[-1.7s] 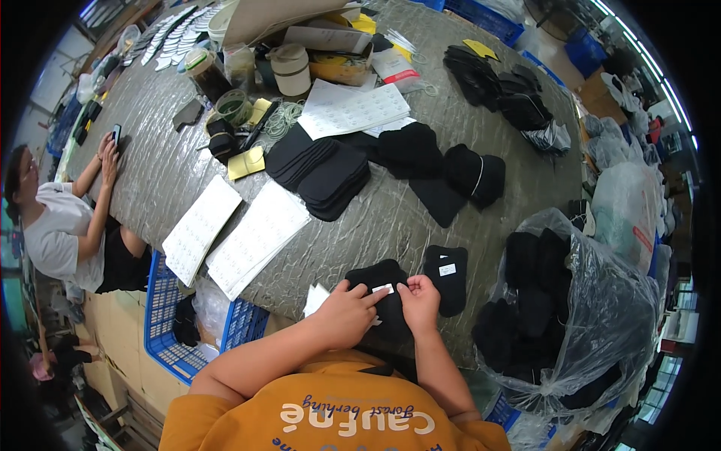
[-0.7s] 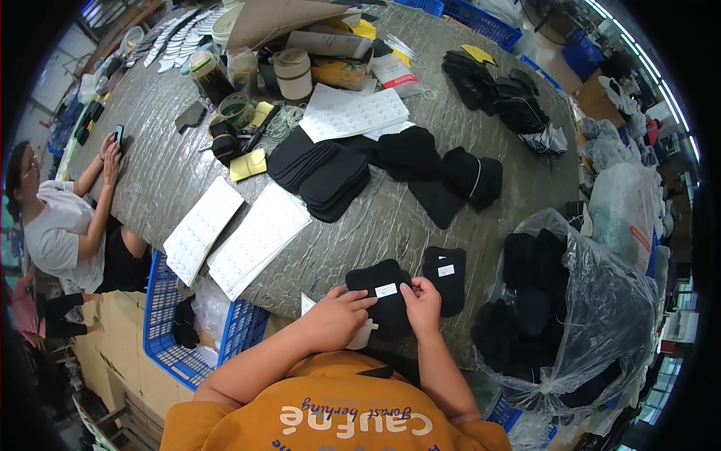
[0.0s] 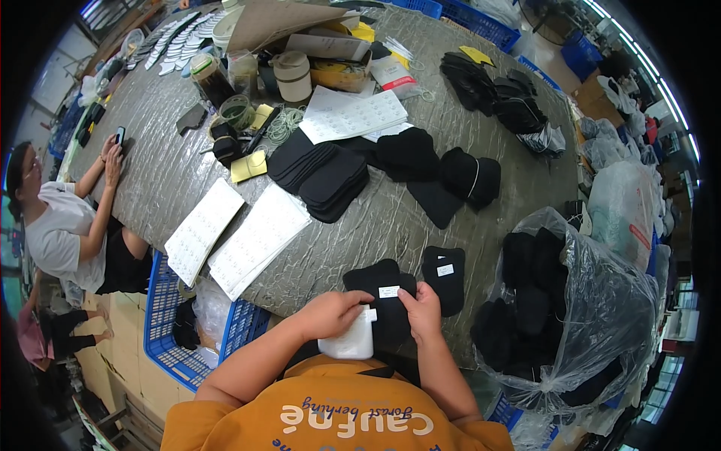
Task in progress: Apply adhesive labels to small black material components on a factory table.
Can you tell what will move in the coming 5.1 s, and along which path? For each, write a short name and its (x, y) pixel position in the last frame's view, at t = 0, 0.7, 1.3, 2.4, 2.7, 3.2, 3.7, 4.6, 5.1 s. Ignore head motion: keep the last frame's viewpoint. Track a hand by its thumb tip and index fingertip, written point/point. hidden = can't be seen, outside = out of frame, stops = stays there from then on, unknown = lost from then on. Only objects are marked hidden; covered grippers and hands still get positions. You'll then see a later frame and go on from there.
white label backing sheet: (349, 337) (345, 339) (347, 339) (356, 340) (352, 351) (350, 320) (351, 318) (347, 311) (339, 334)
black fabric piece: (391, 309) (384, 318) (383, 317) (391, 317) (414, 319) (426, 341) (424, 338) (429, 335) (440, 276)
small white label: (389, 292) (377, 301) (377, 299) (386, 301) (421, 307) (427, 321) (429, 319) (430, 320) (443, 268)
left hand: (360, 311)/(364, 305) (372, 303)/(366, 300) (366, 298)/(362, 297) (372, 302)/(360, 278) (383, 320)/(384, 309) (399, 346)/(410, 332) (394, 346)/(410, 328) (401, 337)/(410, 319) (369, 305)/(371, 288)
right hand: (397, 291)/(400, 286) (385, 301)/(388, 292) (384, 300)/(389, 289) (393, 302)/(395, 292) (424, 309)/(427, 298) (431, 322)/(444, 305) (420, 318)/(447, 308) (443, 316)/(449, 316) (440, 270)/(461, 253)

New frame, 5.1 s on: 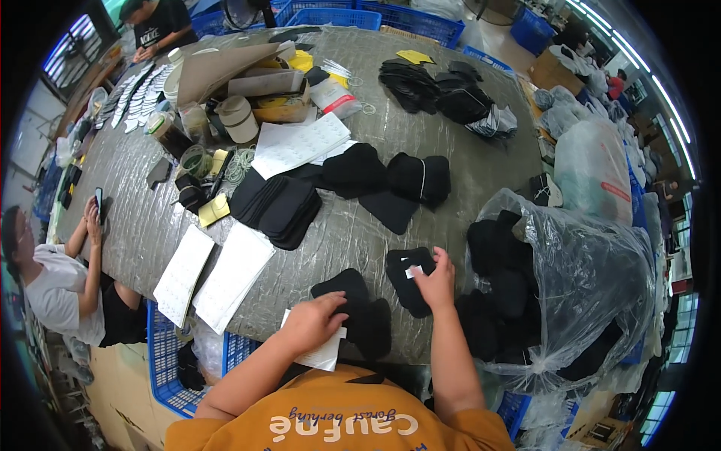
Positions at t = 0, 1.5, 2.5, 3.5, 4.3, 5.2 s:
white label backing sheet: (319, 351) (298, 342) (328, 351) (285, 331) stops
black fabric piece: (411, 280) (403, 263) stops
black fabric piece: (371, 328) (349, 307) (346, 296) (347, 304) stops
left hand: (343, 319)/(342, 303) (297, 299)/(292, 314) (328, 321)/(320, 327) (338, 334)/(335, 328) stops
right hand: (413, 274)/(431, 253) (360, 300)/(362, 292) (336, 331)/(336, 326) (357, 298)/(358, 300) (356, 296)/(364, 290) (353, 294)/(364, 285)

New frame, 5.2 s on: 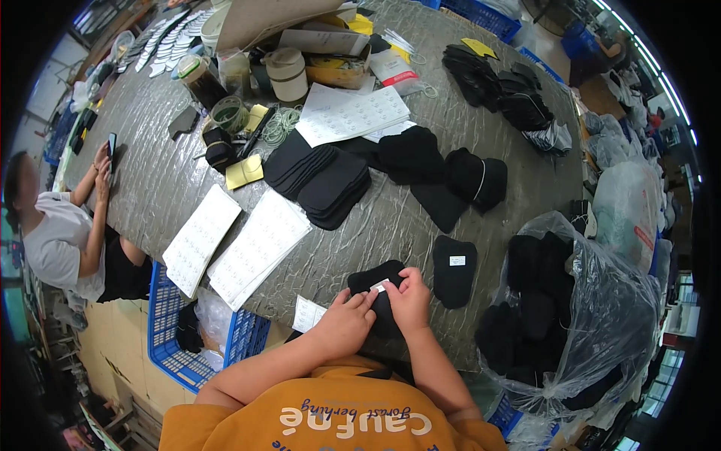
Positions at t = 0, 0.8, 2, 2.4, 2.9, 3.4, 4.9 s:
white label backing sheet: (309, 315) (307, 313) (322, 306) (323, 305) (323, 305) (317, 304) (355, 315)
black fabric piece: (380, 295) (410, 295) (454, 271) (454, 271) (454, 271) (454, 271) hidden
black fabric piece: hidden (368, 290) (383, 293) (383, 293) (383, 293) (387, 299) (452, 275)
small white label: (380, 286) (412, 280) (457, 261) (457, 261) (457, 261) (457, 261) hidden
small white label: hidden hidden (386, 289) (386, 287) (388, 286) (388, 289) (452, 265)
right hand: (385, 285)/(398, 278) (428, 274)/(433, 276) (394, 289)/(398, 291) (394, 286)/(399, 289) (393, 282)/(406, 279) (406, 281)/(412, 283) (375, 309)/(377, 311)

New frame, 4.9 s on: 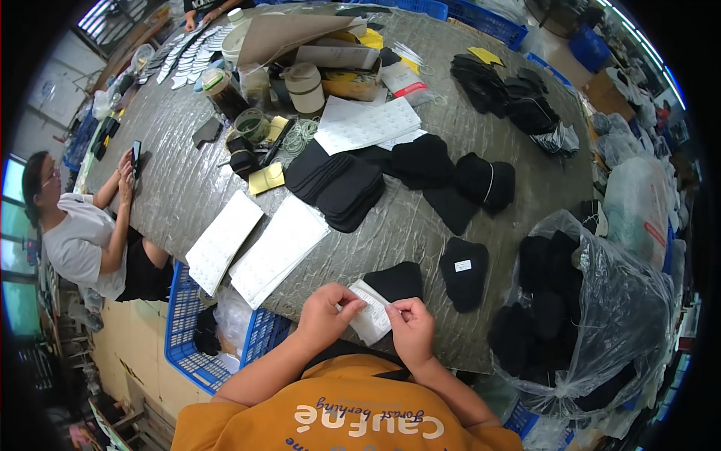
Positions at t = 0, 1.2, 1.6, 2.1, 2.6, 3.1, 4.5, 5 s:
white label backing sheet: (370, 313) (356, 334) (356, 327) (355, 330) (355, 327) (346, 334) (368, 339) (312, 328)
black fabric piece: (397, 282) (397, 282) (397, 282) (397, 282) (397, 282) (397, 282) (400, 299) (393, 299)
small white label: hidden hidden hidden hidden hidden (368, 327) (439, 260) (435, 264)
left hand: (359, 306)/(348, 298) (356, 324)/(352, 304) (348, 315)/(345, 315) (353, 313)/(341, 321) (346, 317)/(337, 322) (344, 311)/(342, 317) (369, 331)/(364, 326) (369, 339)/(369, 331)
right hand: (388, 308)/(390, 310) (369, 336)/(373, 325) (386, 322)/(385, 316) (375, 329)/(380, 312) (375, 328)/(376, 320) (381, 329)/(385, 323) (425, 283)/(444, 267) (418, 286)/(436, 271)

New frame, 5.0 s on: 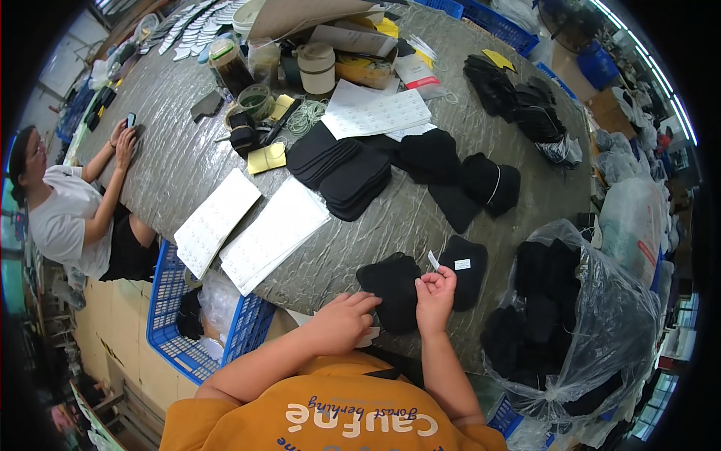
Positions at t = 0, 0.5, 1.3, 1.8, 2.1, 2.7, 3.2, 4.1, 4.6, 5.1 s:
small white label: (434, 260) (398, 288) (394, 287) stops
right hand: (416, 282)/(434, 268) (403, 290)/(405, 290) (399, 287)/(401, 288) (401, 288)/(402, 290) (400, 288)/(411, 280) (399, 285)/(413, 277) (396, 286)/(403, 283) (397, 286)/(399, 289) (398, 286)/(411, 280) (398, 285)/(413, 278)

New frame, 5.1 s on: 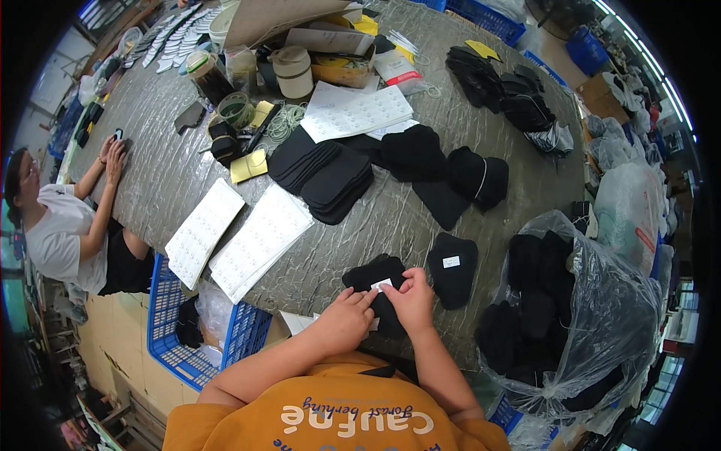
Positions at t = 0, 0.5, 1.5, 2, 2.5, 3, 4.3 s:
white label backing sheet: (296, 322) (296, 322) (362, 329) (356, 330) (355, 327) (337, 324) (294, 317)
black fabric piece: (379, 294) (383, 296) (420, 292) (452, 270) stops
small white label: (381, 285) (383, 285) (423, 277) (453, 265) stops
left hand: (364, 326)/(363, 316) (361, 327)/(363, 316) (356, 323)/(355, 317) (357, 309)/(350, 307) (358, 314)/(353, 311) (345, 307)/(341, 301) (362, 327)/(358, 318)
right hand: (387, 286)/(403, 278) (397, 279)/(409, 276) (441, 274)/(444, 268) (454, 272)/(456, 268) (373, 315)/(373, 311) (393, 289)/(408, 268) (390, 283)/(390, 284)

